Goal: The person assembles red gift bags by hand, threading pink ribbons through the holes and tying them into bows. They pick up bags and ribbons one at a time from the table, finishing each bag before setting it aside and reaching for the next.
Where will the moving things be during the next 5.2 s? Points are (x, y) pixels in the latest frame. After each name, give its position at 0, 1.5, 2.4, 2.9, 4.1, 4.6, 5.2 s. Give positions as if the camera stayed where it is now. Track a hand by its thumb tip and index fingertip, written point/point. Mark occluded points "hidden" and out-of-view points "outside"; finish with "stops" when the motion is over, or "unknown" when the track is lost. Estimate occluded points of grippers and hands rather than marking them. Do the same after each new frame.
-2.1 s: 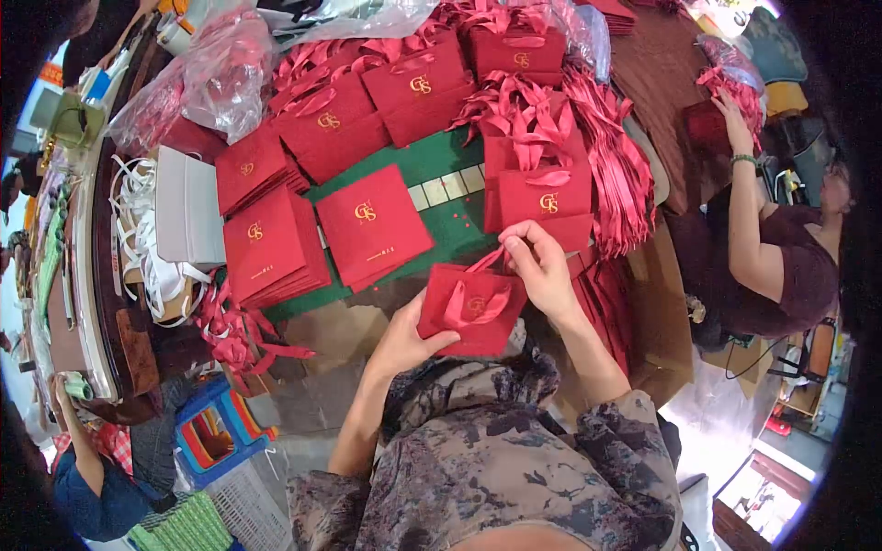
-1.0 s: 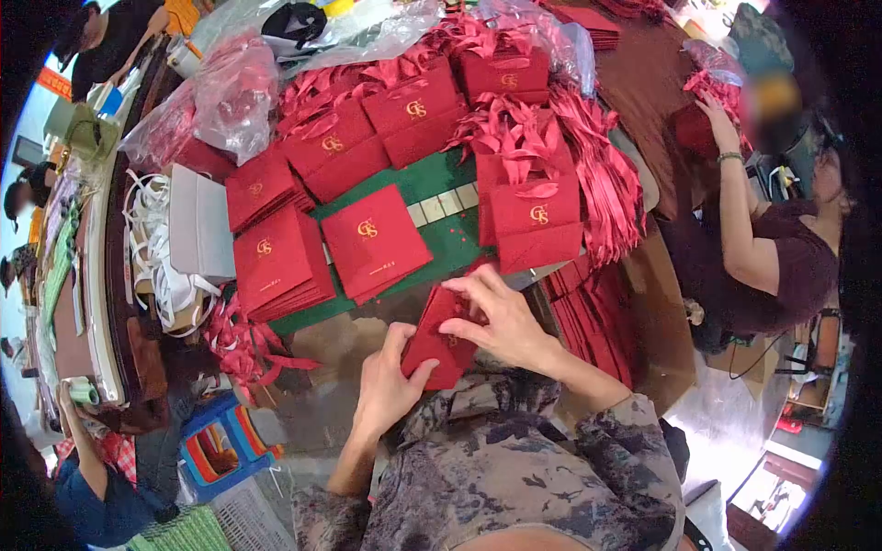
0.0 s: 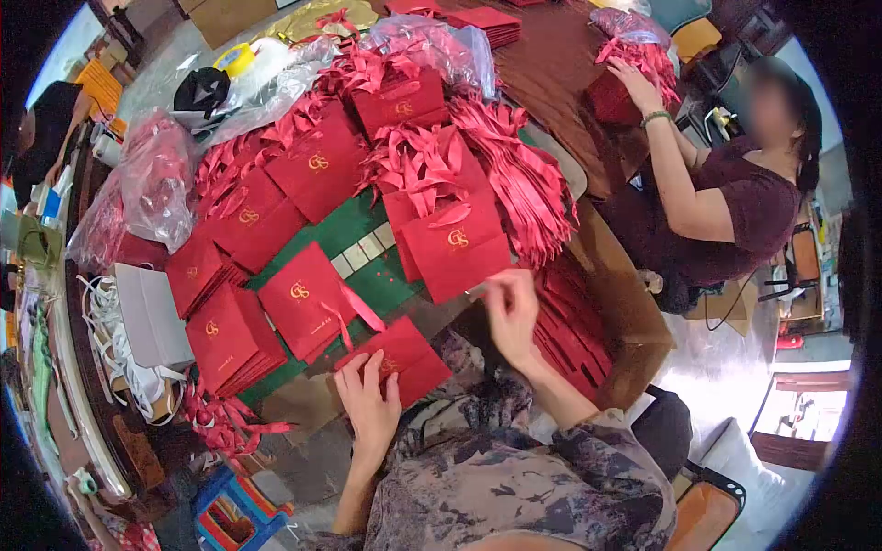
red gift bag with gold logo: (395, 365) (391, 353) (393, 348) (401, 356) (398, 356) (396, 356) (381, 351)
pink satin ribbon: hidden (425, 361) (408, 367) (407, 370) (435, 383) (436, 380) (413, 360)
left hand: (391, 376)/(379, 352) (367, 334)/(359, 324) (384, 339)/(379, 330) (380, 338)/(377, 331) (389, 358)/(391, 355) (388, 349)/(385, 347) (365, 337)/(360, 337)
right hand: (492, 287)/(493, 284) (425, 373)/(430, 357) (396, 331)/(401, 325) (396, 337)/(400, 328) (404, 336)/(399, 332) (389, 334)/(390, 327) (412, 369)/(423, 356)

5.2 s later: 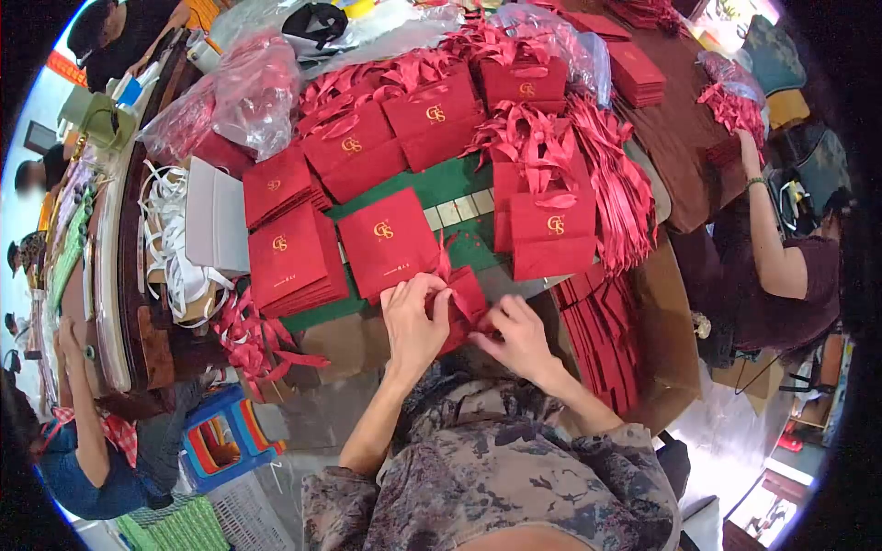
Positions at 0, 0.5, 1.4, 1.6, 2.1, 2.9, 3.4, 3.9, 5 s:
red gift bag with gold logo: (456, 309) (460, 331) (449, 357) (465, 360) (449, 363) (477, 361) (452, 323) (451, 324) (471, 316)
pink satin ribbon: (480, 328) (520, 335) (494, 327) (500, 326) (455, 332) (497, 337) (461, 288) (445, 293) (447, 318)
left hand: (445, 290)/(440, 289) (455, 296)/(450, 285) (485, 320)/(483, 310) (459, 341)/(441, 320) (433, 355)/(429, 352) (460, 361)/(458, 354) (421, 310)/(419, 306) (421, 304)/(421, 299) (430, 311)/(435, 304)
right hand: (475, 336)/(491, 326) (540, 345)/(540, 340) (500, 324)/(498, 314) (509, 304)/(501, 295) (463, 351)/(461, 339) (504, 339)/(506, 333) (469, 295)/(471, 282) (452, 308)/(450, 302) (448, 317)/(456, 313)

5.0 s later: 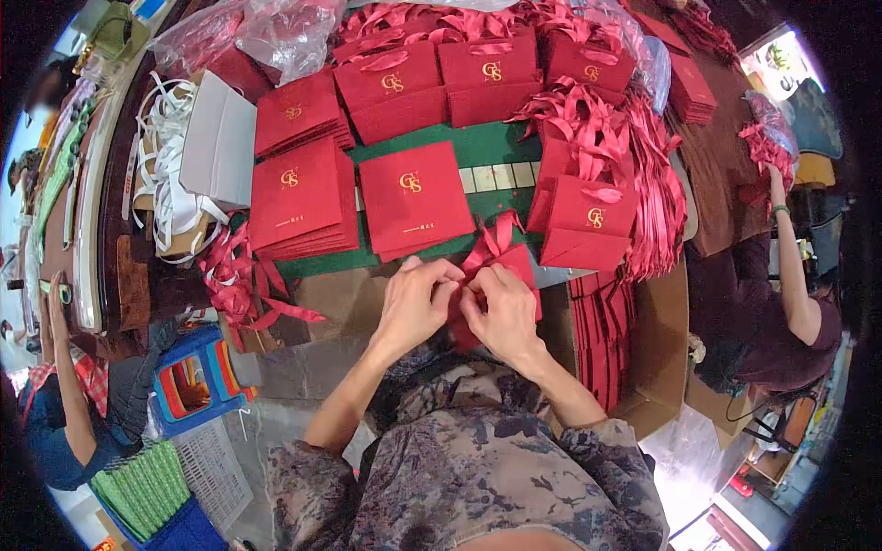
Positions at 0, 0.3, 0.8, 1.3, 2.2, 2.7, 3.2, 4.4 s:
red gift bag with gold logo: (493, 295) (492, 290) (491, 291) (494, 309) (496, 310) (495, 309) (503, 311) (503, 361)
pink satin ribbon: (467, 292) (468, 282) (472, 276) (502, 330) (505, 324) (501, 321) (505, 320) (514, 330)
left hand: (450, 282)/(456, 275) (447, 280)/(451, 273) (456, 289)/(458, 278) (463, 309)/(478, 298) (481, 274)/(474, 259) (482, 265)/(478, 259) (498, 270)/(494, 266) (485, 376)/(485, 339)
right hand: (469, 291)/(478, 289) (467, 293)/(476, 286) (479, 288)/(483, 281) (480, 283)/(486, 279) (490, 247)/(489, 253) (507, 255)/(519, 250) (507, 262)/(503, 254) (549, 286)/(540, 310)

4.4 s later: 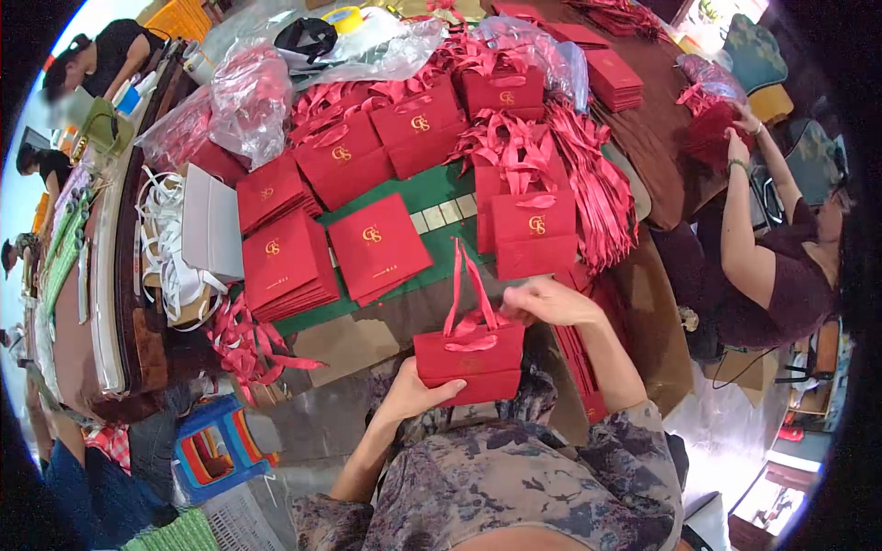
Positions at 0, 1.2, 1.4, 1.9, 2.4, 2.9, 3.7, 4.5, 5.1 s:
red gift bag with gold logo: (470, 364) (493, 369) (496, 350) (536, 237) (535, 228) (528, 207) (533, 213) stops
pink satin ribbon: (470, 333) (496, 334) (499, 318) (537, 219) (539, 200) (531, 178) (536, 186) stops
red gift bag with gold logo: (378, 247) (378, 247) (378, 247) (378, 247) (378, 247) (378, 247) (377, 245) (434, 299) (436, 297)
left hand: (465, 385)/(459, 353) (488, 386)/(485, 360) (493, 367)/(487, 343) (529, 264)/(499, 235) (522, 268)/(491, 233) (509, 256)/(493, 229) (396, 299)/(370, 278) (432, 364)/(410, 336) (424, 357)/(409, 332)
right hand: (502, 293)/(505, 318) (494, 237)/(495, 258) (552, 234)/(542, 224) (570, 239)/(572, 230) (540, 262)/(580, 232) (537, 239)/(570, 206) (443, 278)/(447, 252) (484, 323)/(493, 298) (603, 272)/(608, 272)

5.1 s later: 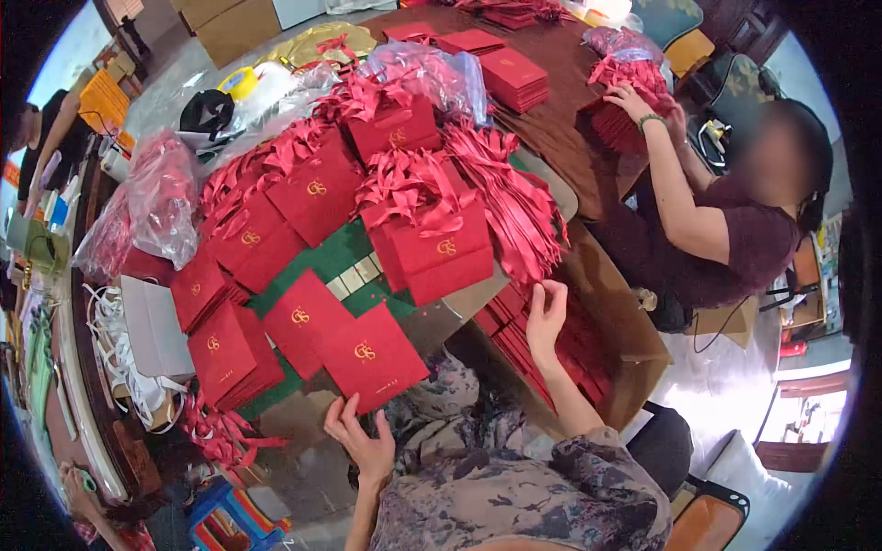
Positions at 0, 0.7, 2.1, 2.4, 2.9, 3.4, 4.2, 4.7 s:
red gift bag with gold logo: (371, 358) (362, 359) (367, 370) (366, 367) (377, 381) (376, 378) (385, 381) (369, 373)
pink satin ribbon: (535, 280) (410, 381) (360, 341) (358, 339) (367, 353) (365, 352) (391, 367) (360, 345)
left hand: (376, 416)/(353, 397) (414, 387)/(414, 386) (361, 350)/(350, 341) (357, 352)/(352, 345) (370, 360)/(362, 352) (367, 359)/(359, 351) (379, 365)/(372, 361) (359, 348)/(347, 350)
right hand: (537, 287)/(542, 285) (420, 386)/(407, 371) (375, 340)/(376, 333) (372, 340)/(373, 335) (380, 350)/(379, 345) (379, 350)/(377, 341) (377, 350)/(381, 348) (399, 352)/(405, 342)

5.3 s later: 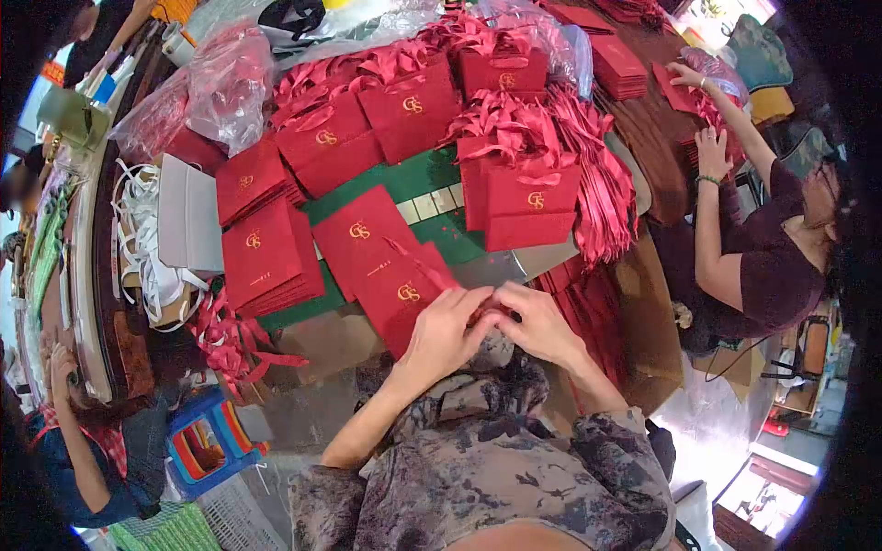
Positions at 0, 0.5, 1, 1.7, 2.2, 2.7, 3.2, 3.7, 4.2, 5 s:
red gift bag with gold logo: (411, 299) (411, 299) (411, 299) (421, 308) (442, 305) (447, 306) (445, 300) (438, 319) (443, 327) (451, 341)
pink satin ribbon: (448, 284) (481, 296) (459, 308) (427, 272) (429, 270) (434, 271) (436, 267) (430, 299) (437, 342) (450, 348)
left hand: (490, 316)/(487, 295) (463, 298)/(458, 281) (450, 302)/(450, 291) (386, 296)/(379, 288) (401, 302)/(397, 297) (409, 303)/(406, 298) (411, 303)/(410, 296) (421, 314)/(419, 305) (417, 313)/(416, 308) (425, 309)/(412, 292)
right hand: (490, 314)/(493, 306) (498, 299)/(497, 288) (479, 299)/(471, 290) (430, 301)/(430, 294) (429, 309)/(429, 301) (432, 310)/(435, 301) (432, 309)/(436, 301) (437, 289)/(440, 283) (424, 297)/(431, 293) (451, 276)/(456, 268)

